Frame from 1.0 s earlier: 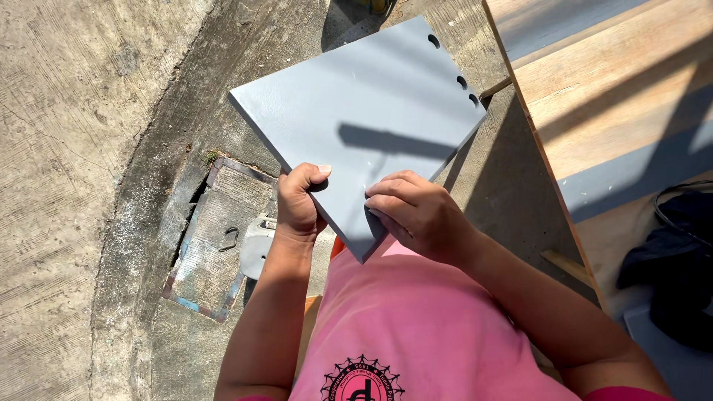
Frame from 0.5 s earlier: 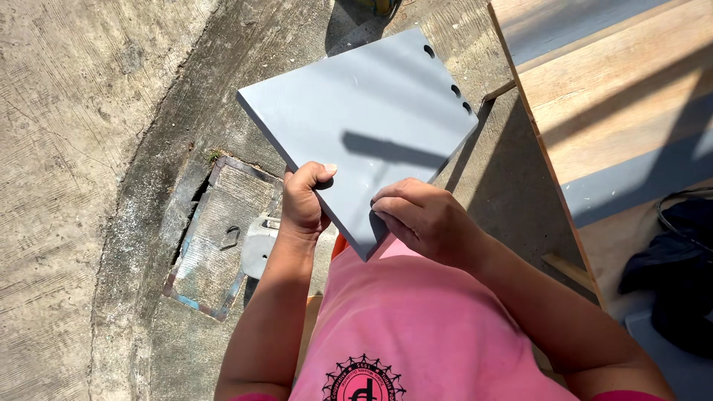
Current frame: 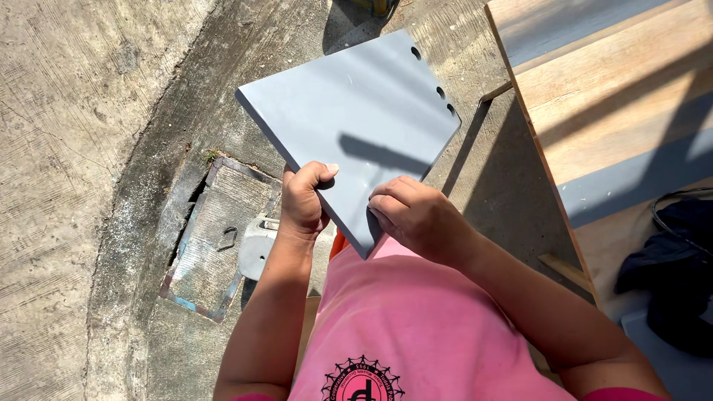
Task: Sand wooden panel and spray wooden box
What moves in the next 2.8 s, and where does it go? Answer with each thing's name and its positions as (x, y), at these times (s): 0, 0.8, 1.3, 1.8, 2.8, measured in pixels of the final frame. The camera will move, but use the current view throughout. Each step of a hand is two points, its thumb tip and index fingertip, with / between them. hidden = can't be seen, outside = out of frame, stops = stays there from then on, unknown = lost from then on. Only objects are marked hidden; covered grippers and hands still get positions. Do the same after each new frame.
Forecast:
gray painted wooden panel with three holes: (351, 130) (335, 133) (349, 121) (337, 128) (338, 132)
left hand: (330, 177)/(325, 168) (302, 195)/(299, 194) (301, 221)/(294, 230) (301, 228)/(299, 221) (298, 215)/(298, 196)
right hand: (372, 211)/(377, 210) (402, 155)/(409, 133) (348, 209)/(342, 211) (336, 227)/(332, 230) (345, 226)/(345, 231)

